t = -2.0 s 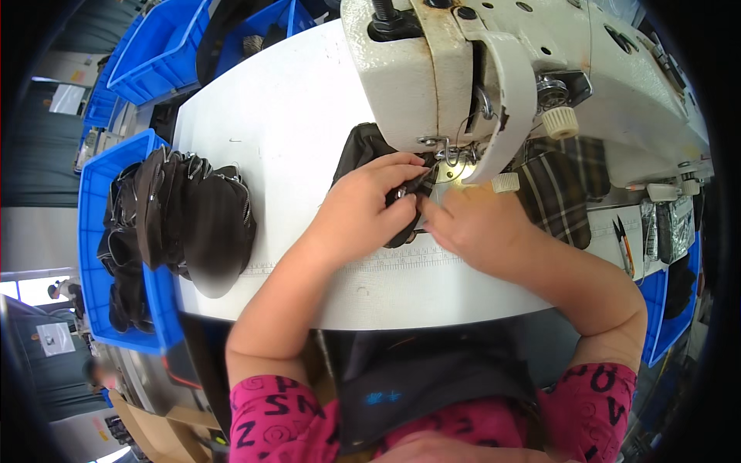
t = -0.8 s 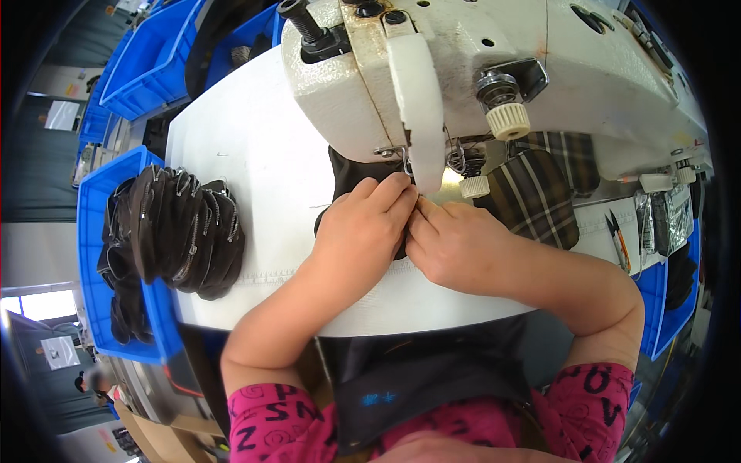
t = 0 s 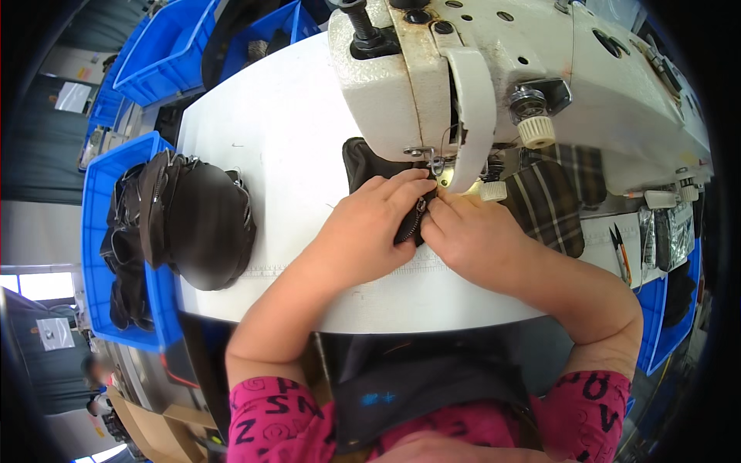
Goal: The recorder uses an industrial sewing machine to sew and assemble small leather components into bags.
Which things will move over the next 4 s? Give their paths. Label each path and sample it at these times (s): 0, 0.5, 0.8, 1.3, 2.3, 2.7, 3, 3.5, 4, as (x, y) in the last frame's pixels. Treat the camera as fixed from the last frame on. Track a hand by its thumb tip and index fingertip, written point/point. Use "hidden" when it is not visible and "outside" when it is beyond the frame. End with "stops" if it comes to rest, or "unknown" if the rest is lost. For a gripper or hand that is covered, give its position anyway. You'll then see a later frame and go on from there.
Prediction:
dark zipper pouch with plaid panel: (373, 171) (375, 170) (370, 172) (370, 168) (406, 200) (410, 198) (408, 201) (369, 164) (368, 160)
left hand: (409, 227)/(425, 186) (408, 223)/(424, 198) (409, 226)/(426, 201) (417, 220)/(427, 191) (394, 221)/(400, 201) (409, 203)/(421, 184) (407, 212)/(424, 195) (417, 213)/(427, 195) (408, 213)/(422, 192)
right hand: (444, 238)/(443, 224) (435, 256)/(433, 238) (438, 257)/(436, 237) (445, 249)/(441, 227) (443, 243)/(436, 218) (442, 242)/(440, 223) (443, 246)/(437, 221) (445, 243)/(439, 221) (444, 247)/(437, 227)

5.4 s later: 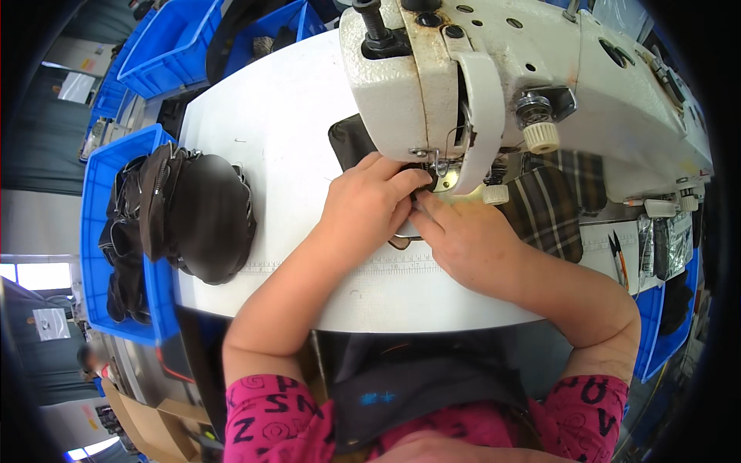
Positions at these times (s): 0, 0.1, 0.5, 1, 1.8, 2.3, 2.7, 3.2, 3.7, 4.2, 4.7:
dark zipper pouch with plaid panel: (361, 150) (356, 145) (351, 147) (351, 155) (358, 164) (367, 158) (375, 142) (371, 149) (369, 162) (358, 159) (354, 158)
left hand: (402, 197)/(421, 178) (404, 195)/(420, 181) (402, 194)/(420, 180) (405, 199)/(427, 182) (412, 207)/(425, 178) (411, 181)/(417, 177) (379, 188)/(396, 159) (399, 197)/(415, 187) (410, 193)/(410, 176) (411, 204)/(426, 190) (410, 204)/(431, 188)
right hand: (444, 240)/(419, 212) (440, 241)/(422, 215) (437, 241)/(424, 216) (437, 240)/(418, 215) (443, 240)/(433, 217) (442, 233)/(430, 210) (445, 227)/(426, 197) (435, 224)/(428, 208) (438, 231)/(434, 216) (442, 237)/(432, 212) (442, 238)/(429, 212)

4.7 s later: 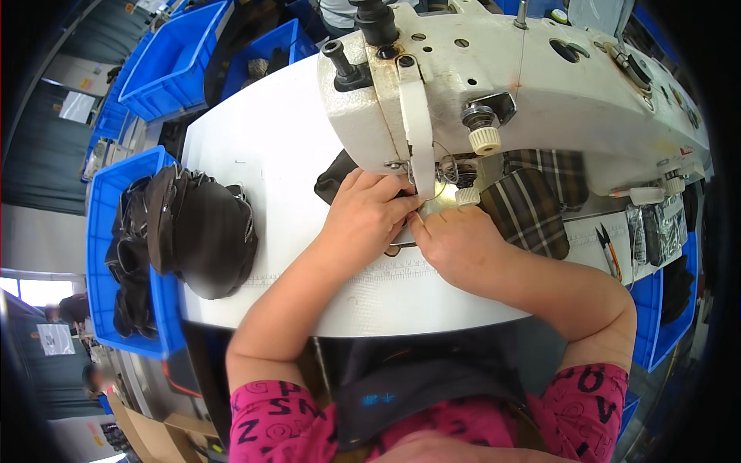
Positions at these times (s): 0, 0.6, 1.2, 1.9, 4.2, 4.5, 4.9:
dark zipper pouch with plaid panel: (347, 174) (349, 178) (348, 178) (352, 182) (351, 184) (365, 177) (380, 191)
left hand: (401, 214)/(420, 198) (397, 215)/(417, 199) (403, 206)/(414, 192) (401, 218)/(420, 200) (414, 209)/(414, 191) (386, 199)/(398, 182) (370, 177)/(375, 170)
right hand: (434, 244)/(420, 220) (434, 244)/(422, 221) (434, 243)/(415, 217) (438, 242)/(422, 221) (447, 228)/(427, 203) (447, 223)/(425, 192) (440, 232)/(417, 203)

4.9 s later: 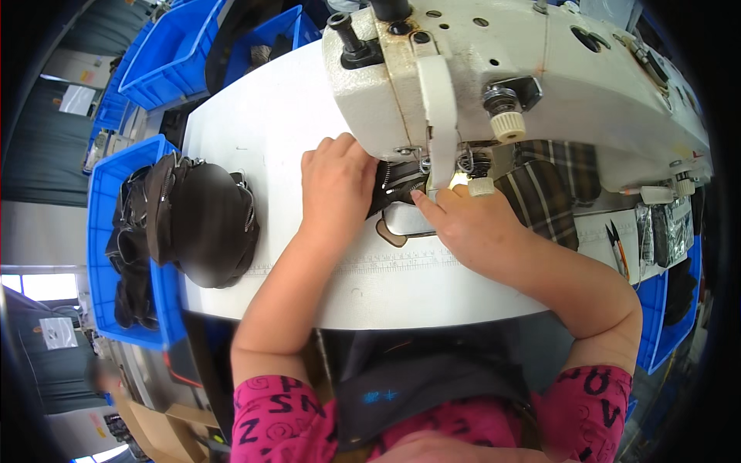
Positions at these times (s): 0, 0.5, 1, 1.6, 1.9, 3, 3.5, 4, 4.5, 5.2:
dark zipper pouch with plaid panel: (384, 179) (379, 179) (378, 180) (361, 172) (359, 173) (357, 177) (357, 177) (359, 184) (363, 186) (395, 211)
left hand: (374, 165)/(380, 158) (391, 191)/(392, 184) (393, 195)/(397, 180) (402, 207)/(414, 192) (408, 206)/(420, 192) (414, 206)/(421, 189) (405, 202)/(418, 183) (417, 201)/(425, 184) (415, 201)/(423, 180) (403, 184)/(410, 169)
right hand: (447, 223)/(423, 193) (442, 219)/(435, 205) (442, 218)/(422, 187) (445, 227)/(432, 205) (446, 227)/(434, 206) (455, 222)/(440, 198) (451, 223)/(436, 195) (457, 218)/(439, 186) (456, 218)/(441, 193) (445, 234)/(430, 213)

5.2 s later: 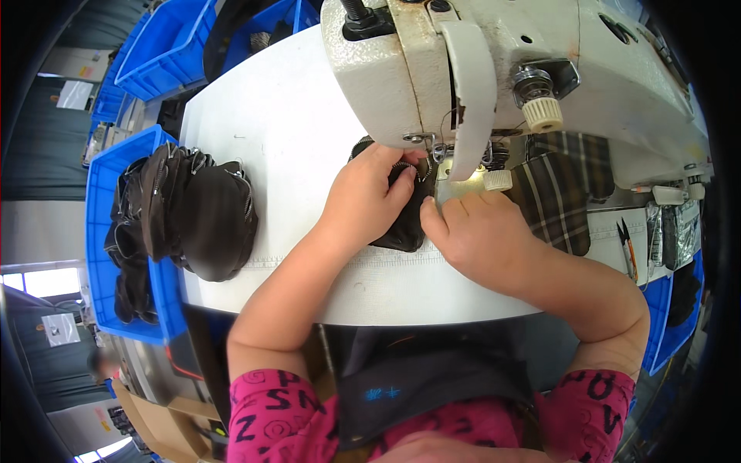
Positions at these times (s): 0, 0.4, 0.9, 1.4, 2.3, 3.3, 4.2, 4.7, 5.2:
dark zipper pouch with plaid panel: (399, 203) (403, 204) (399, 194) (395, 188) (402, 172) (328, 262) hidden hidden hidden
dark brown zipper pouch shell: (154, 200) (154, 200) (154, 200) (154, 200) (154, 200) (154, 200) (153, 202) (117, 212) (333, 257)
olive plaid rounded panel: (548, 203) (548, 203) (548, 203) (548, 203) (548, 203) (548, 203) (540, 204) (497, 220) (427, 225)
left hand: (409, 174)/(416, 158) (407, 186)/(426, 173) (414, 200)/(432, 175) (420, 202)/(424, 179) (410, 173)/(415, 160) (334, 265)/(335, 225) (180, 229)/(156, 220) (106, 254)/(104, 252) (356, 305)/(340, 292)
right hand: (452, 227)/(437, 205) (443, 234)/(442, 228) (451, 237)/(452, 232) (448, 212)/(454, 217) (450, 198)/(447, 186) (453, 203)/(436, 179) (531, 238)/(526, 213) (462, 306)/(468, 267) (407, 318)/(402, 275)

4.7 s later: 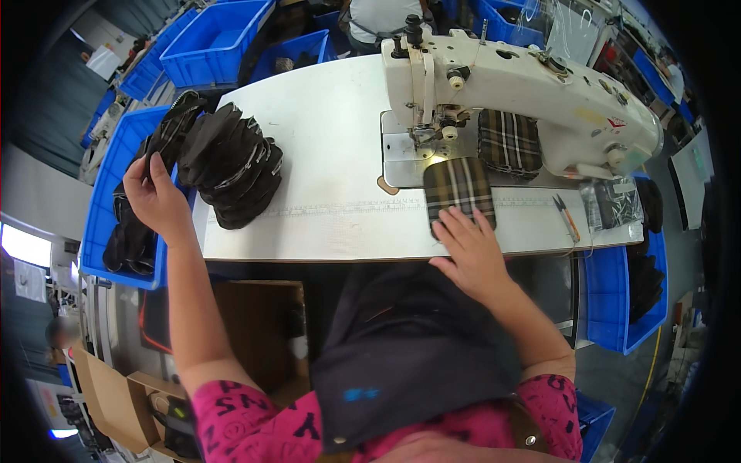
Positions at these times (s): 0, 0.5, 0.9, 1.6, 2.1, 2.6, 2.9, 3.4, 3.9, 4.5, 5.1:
dark brown zipper pouch shell: (171, 137) (337, 212) (336, 215) (375, 261) (399, 276) (391, 261) (375, 268) (378, 249) (377, 237) (396, 257) (392, 254)
olive plaid rounded panel: (460, 197) (408, 197) (400, 192) stops
left hand: (157, 157)/(153, 158) (350, 252)/(340, 237) (331, 186)/(319, 179) (378, 256)/(372, 254) (369, 276)/(378, 276) (399, 281)/(387, 252) (376, 244)/(364, 238) (384, 213)/(382, 213) (382, 209)/(390, 197) (383, 227)/(387, 227) (372, 223)/(374, 225)
right hand: (434, 262)/(439, 225) (390, 267)/(389, 228) (385, 258)/(381, 223) (385, 250)/(388, 249) (402, 262)/(405, 264) (387, 251)/(391, 252) (405, 285)/(405, 283) (406, 262)/(424, 264) (401, 226)/(409, 211) (405, 220)/(403, 233) (591, 373)/(456, 389)

